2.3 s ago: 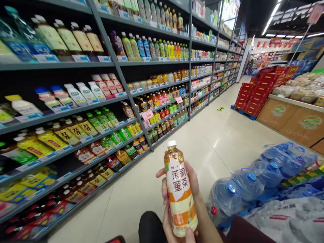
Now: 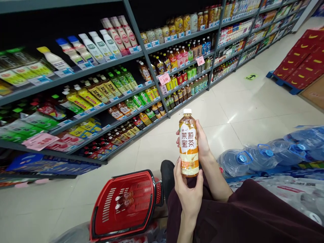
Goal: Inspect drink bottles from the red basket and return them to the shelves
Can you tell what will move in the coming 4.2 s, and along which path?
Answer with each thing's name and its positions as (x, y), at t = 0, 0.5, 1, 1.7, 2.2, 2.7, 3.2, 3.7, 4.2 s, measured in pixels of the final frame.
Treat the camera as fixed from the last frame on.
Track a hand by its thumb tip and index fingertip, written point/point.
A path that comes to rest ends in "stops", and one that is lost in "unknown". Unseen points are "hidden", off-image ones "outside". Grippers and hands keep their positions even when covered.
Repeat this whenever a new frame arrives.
jasmine honey tea bottle with orange and white label: (188, 144) (224, 141) (243, 144) (231, 140) (211, 140) (208, 146) (213, 147) (211, 146) (210, 146)
left hand: (198, 172)/(179, 159) (233, 164)/(208, 147) unknown
right hand: (195, 120)/(180, 127) (233, 110)/(206, 113) (250, 110)/(220, 107) (246, 150)/(218, 134) (227, 116)/(208, 111) (227, 118)/(205, 108) (223, 117)/(202, 107) (220, 116)/(202, 107) (220, 117)/(202, 107)

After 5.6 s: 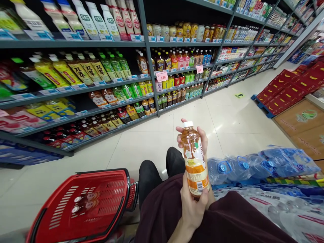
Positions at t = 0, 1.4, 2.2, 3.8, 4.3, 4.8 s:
jasmine honey tea bottle with orange and white label: (194, 160) (198, 156) (187, 156) (185, 171) (189, 168) (182, 169)
left hand: (207, 188)/(195, 172) (206, 184)/(190, 164) (188, 181)/(185, 172) unknown
right hand: (195, 127)/(182, 119) (206, 123)/(192, 118) (193, 124)/(185, 122) (192, 129)/(190, 134) (181, 185)/(183, 201) (186, 127)/(186, 134)

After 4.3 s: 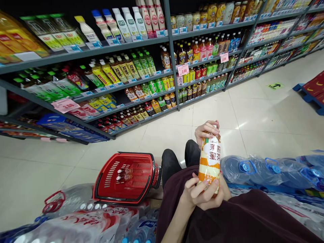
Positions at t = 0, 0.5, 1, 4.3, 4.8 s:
jasmine honey tea bottle with orange and white label: (210, 157) (204, 156) (185, 150) (151, 38) (152, 33)
right hand: (201, 171)/(203, 185) (210, 117)/(209, 124) (190, 130)/(185, 130) unknown

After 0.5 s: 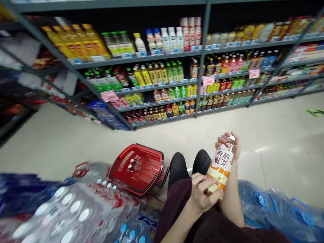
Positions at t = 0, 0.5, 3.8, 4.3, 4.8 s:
jasmine honey tea bottle with orange and white label: (221, 167) (201, 156) (191, 53) (191, 48) (187, 50)
left hand: (214, 186)/(220, 191) (200, 178)/(190, 162) (189, 60)/(191, 55) (190, 52)/(192, 50) (186, 52)/(188, 51)
right hand: (233, 131)/(231, 137) (210, 138)/(205, 138) unknown

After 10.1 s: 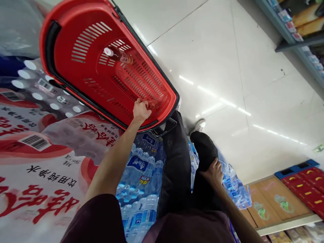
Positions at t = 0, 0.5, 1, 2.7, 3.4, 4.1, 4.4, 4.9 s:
jasmine honey tea bottle with orange and white label: (148, 105) (158, 113) (178, 186) outside outside outside stops
left hand: (148, 110)/(148, 108) (164, 127)/(163, 125) outside outside outside outside outside outside
right hand: (200, 170)/(217, 158) (210, 167)/(228, 158) (212, 184)/(235, 174) outside outside outside outside outside

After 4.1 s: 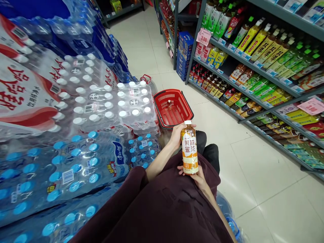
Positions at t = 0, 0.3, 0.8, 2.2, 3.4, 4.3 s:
right hand: (190, 175)/(183, 169) (190, 174)/(182, 170) (191, 172)/(180, 167) (191, 172)/(187, 159) (194, 169)/(196, 168) (192, 169)/(196, 166)

